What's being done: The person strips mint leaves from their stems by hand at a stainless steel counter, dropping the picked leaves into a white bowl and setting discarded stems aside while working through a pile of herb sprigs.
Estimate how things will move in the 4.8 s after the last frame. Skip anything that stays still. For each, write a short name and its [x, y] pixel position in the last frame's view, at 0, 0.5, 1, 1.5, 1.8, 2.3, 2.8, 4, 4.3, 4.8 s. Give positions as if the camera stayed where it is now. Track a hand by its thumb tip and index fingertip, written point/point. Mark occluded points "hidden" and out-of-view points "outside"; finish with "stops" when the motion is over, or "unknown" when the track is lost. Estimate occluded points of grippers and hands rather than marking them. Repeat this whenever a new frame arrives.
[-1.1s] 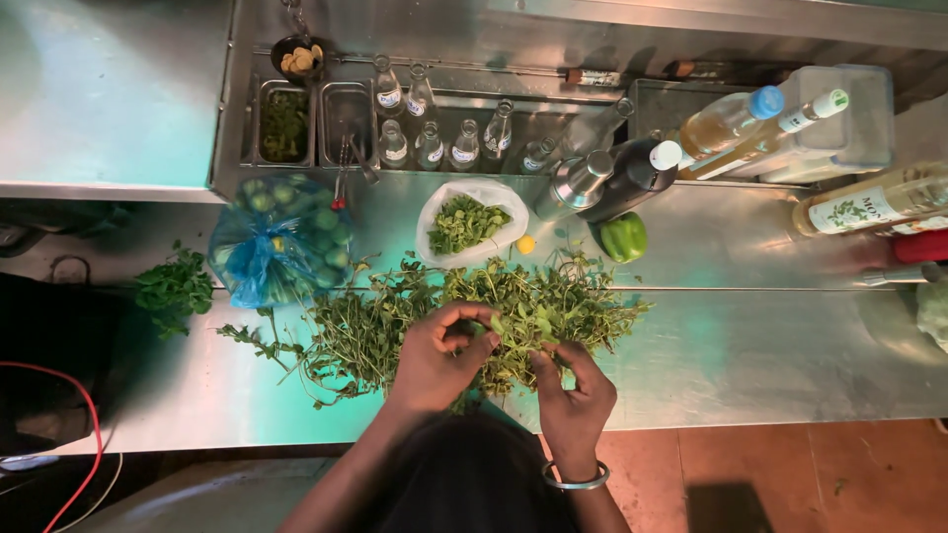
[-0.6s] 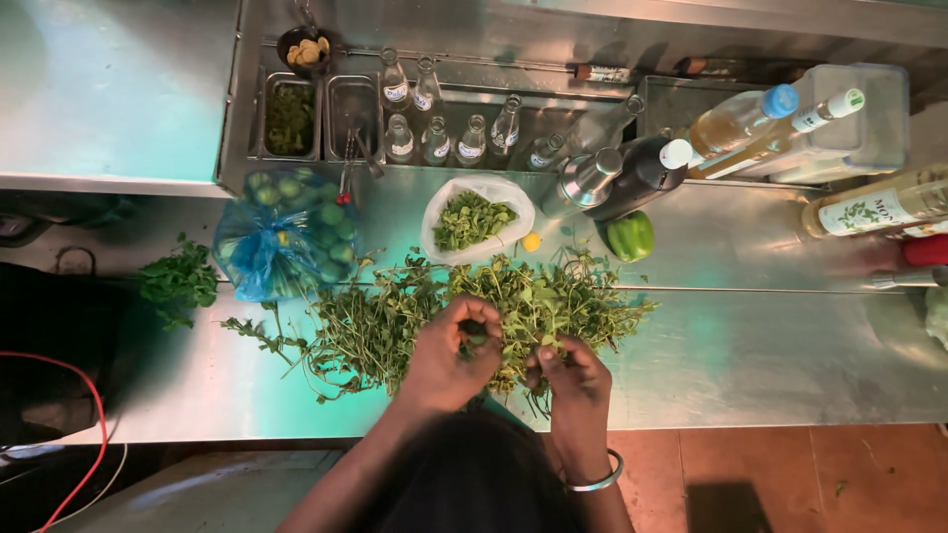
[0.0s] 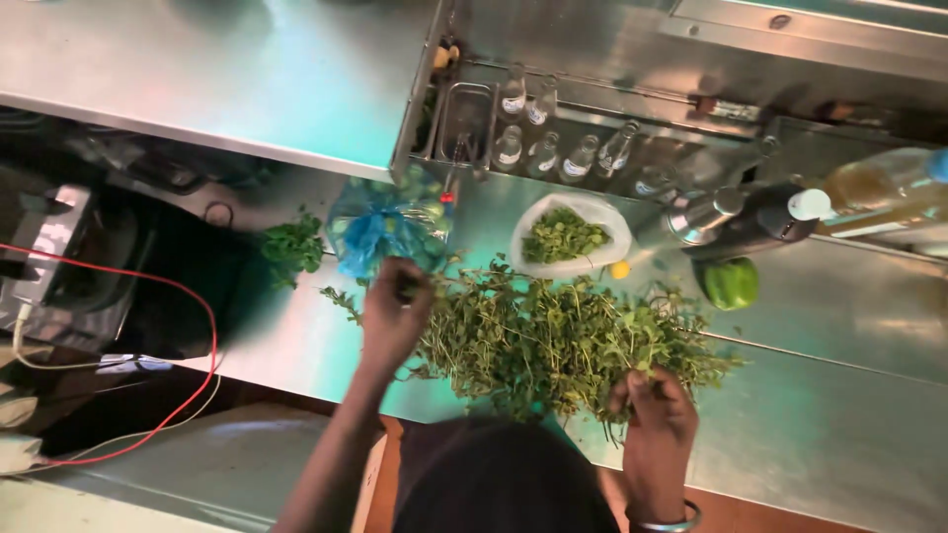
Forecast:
leafy mint sprig: [637, 370] [590, 363] [593, 371] [605, 371] [614, 375] [586, 370] [606, 382] [612, 390] [631, 384] [632, 383]
small handful of mint leaves: [404, 289] [516, 356] [494, 341] [288, 235] [268, 230] hidden hidden hidden hidden hidden
left hand: [441, 295]/[434, 288] [540, 361]/[532, 341] [514, 342]/[511, 330] [302, 223]/[296, 222] [266, 220]/[263, 214] [444, 301]/[455, 284] [569, 374]/[572, 362] [601, 387]/[608, 363] [602, 373]/[599, 364] [607, 377]/[610, 346]
right hand: [631, 377]/[629, 372] [582, 367]/[593, 360] [571, 369]/[568, 370] [589, 362]/[586, 363] [593, 364]/[594, 382] [578, 364]/[579, 381] [594, 385]/[593, 376] [596, 402]/[616, 380] [618, 393]/[631, 375] [654, 381]/[623, 384]

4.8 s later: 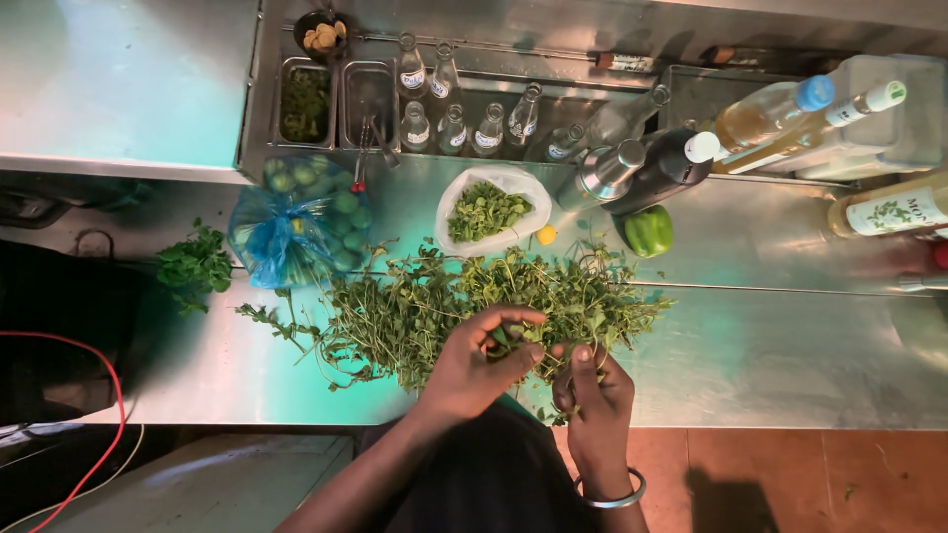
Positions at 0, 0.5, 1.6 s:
leafy mint sprig: [563, 355] [561, 356] [543, 387]
right hand: [584, 349]/[557, 357] [550, 361]/[551, 372] [524, 400]/[519, 389]

